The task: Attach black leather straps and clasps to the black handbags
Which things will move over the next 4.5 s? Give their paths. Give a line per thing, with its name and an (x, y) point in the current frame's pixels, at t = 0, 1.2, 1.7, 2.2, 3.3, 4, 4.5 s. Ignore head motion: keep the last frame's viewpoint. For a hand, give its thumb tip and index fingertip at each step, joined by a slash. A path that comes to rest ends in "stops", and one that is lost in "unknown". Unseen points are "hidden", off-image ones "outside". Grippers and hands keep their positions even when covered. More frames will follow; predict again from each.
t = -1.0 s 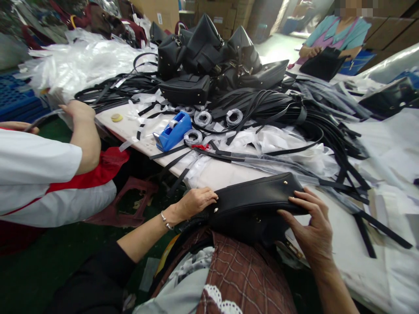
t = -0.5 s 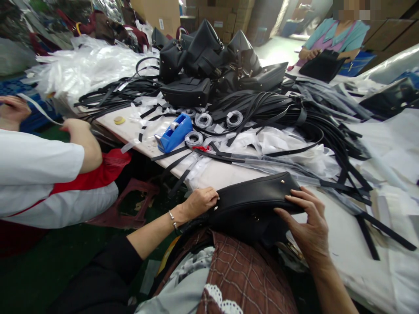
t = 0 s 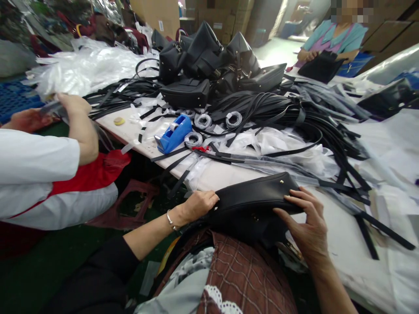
black leather handbag with gold clasp: (254, 209) (253, 210) (254, 211) (254, 211) (252, 208) (249, 199) (247, 201)
left hand: (214, 200)/(213, 203) (204, 205)/(206, 204) (214, 213)/(215, 213) (213, 210)/(215, 213) (193, 187)/(194, 187) (183, 211)/(183, 209) (198, 207)/(192, 215)
right hand: (277, 206)/(286, 198) (279, 208)/(289, 200) (280, 209)/(291, 201) (280, 208)/(291, 200) (279, 205)/(289, 197) (305, 229)/(301, 226) (278, 224)/(274, 228)

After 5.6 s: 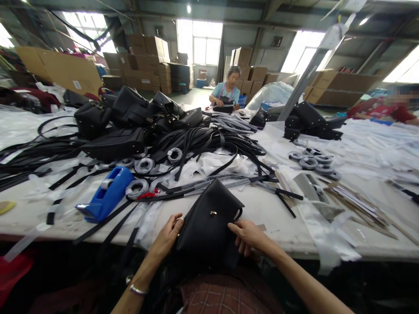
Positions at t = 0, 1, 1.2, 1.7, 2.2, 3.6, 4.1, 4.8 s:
black leather handbag with gold clasp: (209, 229) (227, 240) (228, 242) (226, 254) (225, 247) (229, 242) (231, 245) (231, 245)
black leather strap in clear sleeve: (204, 184) (204, 184) (204, 184) (204, 184) (204, 184) (210, 186) (232, 192) (252, 193)
left hand: (182, 217)/(183, 215) (227, 287)/(238, 277) (205, 203)/(207, 203) (215, 203)/(218, 203) (209, 196)/(213, 197) (198, 188)/(198, 192) (217, 212)/(216, 197) (200, 225)/(202, 221)
right hand: (227, 223)/(233, 234) (230, 222)/(228, 219) (228, 225)/(225, 221) (229, 224)/(226, 222) (225, 193)/(223, 197) (226, 198)/(224, 201) (242, 180)/(244, 181) (282, 179)/(285, 178)

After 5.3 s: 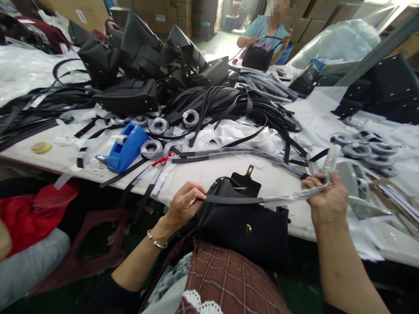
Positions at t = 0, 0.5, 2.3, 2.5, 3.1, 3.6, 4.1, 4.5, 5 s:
black leather strap in clear sleeve: (291, 197) (298, 194) (289, 159) (279, 158) (293, 163) (302, 163) (300, 165) stops
left hand: (201, 196)/(206, 200) (199, 204)/(202, 209) (202, 194)/(200, 204) (206, 193)/(203, 203) (221, 174)/(217, 182) (247, 168)/(245, 159) (230, 148)/(244, 157) (223, 151)/(236, 153) (220, 149)/(236, 159)
right hand: (332, 172)/(326, 177) (353, 172)/(341, 168) (301, 157)/(317, 154) (276, 160)/(275, 155) (253, 177)/(248, 184) (265, 174)/(255, 179) (249, 172)/(242, 181) (240, 170)/(236, 180) (242, 166)/(237, 175)

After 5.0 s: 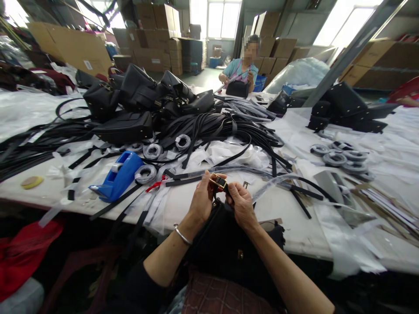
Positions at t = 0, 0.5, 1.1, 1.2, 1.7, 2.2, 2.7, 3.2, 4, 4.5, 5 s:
black leather handbag with gold clasp: (234, 244) (235, 246) (236, 249) (237, 249) (238, 250) (240, 249) (240, 248) (240, 252) stops
black leather strap in clear sleeve: (276, 180) (274, 182) (282, 178) (286, 180) (297, 191) (269, 188) (267, 191) (268, 190) (267, 190) (267, 190) (269, 187)
left hand: (208, 171)/(224, 178) (234, 191)/(227, 188) (242, 206)/(239, 209) (241, 204)/(236, 207) (242, 206)/(242, 207) (242, 204)/(242, 200) (241, 203)/(240, 195) (243, 200)/(244, 195) (242, 203)/(243, 192) stops
right hand: (230, 184)/(227, 193) (224, 189)/(226, 176) (333, 143)/(305, 142) (352, 144)/(337, 141) (386, 173)/(397, 161) (257, 190)/(250, 194) (271, 186)/(265, 191) (252, 196)/(250, 195) (250, 197)/(249, 198) (250, 196)/(249, 196) (243, 204)/(239, 198)

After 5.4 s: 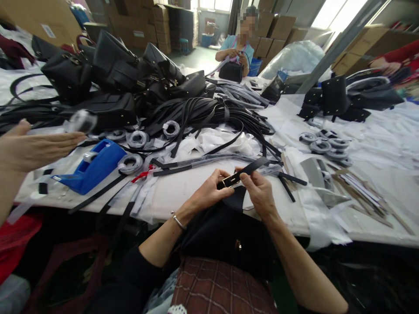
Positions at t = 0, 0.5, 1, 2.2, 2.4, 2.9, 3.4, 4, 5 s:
black leather strap in clear sleeve: (254, 167) (265, 181) (296, 173) (232, 184) (229, 186) (223, 187) (222, 187) (225, 186) (214, 184)
left hand: (235, 191)/(232, 180) (240, 194)/(239, 188) (236, 196)/(235, 184) (216, 186)/(216, 181) (220, 191)/(219, 181) (226, 192)/(225, 184) (218, 189)/(218, 184) (218, 189)/(220, 186) (185, 174)/(182, 179)
right hand: (241, 175)/(237, 170) (237, 180)/(238, 158) outside/(304, 122) (233, 182)/(233, 176) (239, 182)/(234, 182) (232, 182)/(225, 176) (220, 193)/(219, 183) (230, 190)/(230, 185) (231, 193)/(228, 185)

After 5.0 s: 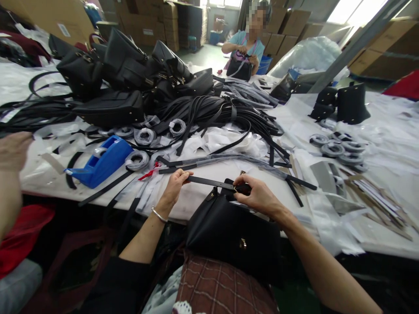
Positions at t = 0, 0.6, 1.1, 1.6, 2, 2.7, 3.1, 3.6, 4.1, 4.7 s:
black leather handbag with gold clasp: (234, 237) (237, 237) (238, 236) (238, 233) (237, 234) (243, 240) (246, 245) stops
black leather strap in clear sleeve: (219, 184) (218, 183) (219, 172) (230, 161) (226, 180) (244, 187) (242, 198) (241, 204) (244, 207) (242, 212)
right hand: (236, 194)/(234, 186) (247, 192)/(244, 186) (255, 196)/(252, 190) (245, 170)/(240, 162) (229, 179)/(232, 184) (248, 182)/(253, 190) (247, 197)/(249, 203) (247, 202)/(250, 208) (250, 208)/(256, 214) (247, 214)/(253, 219)

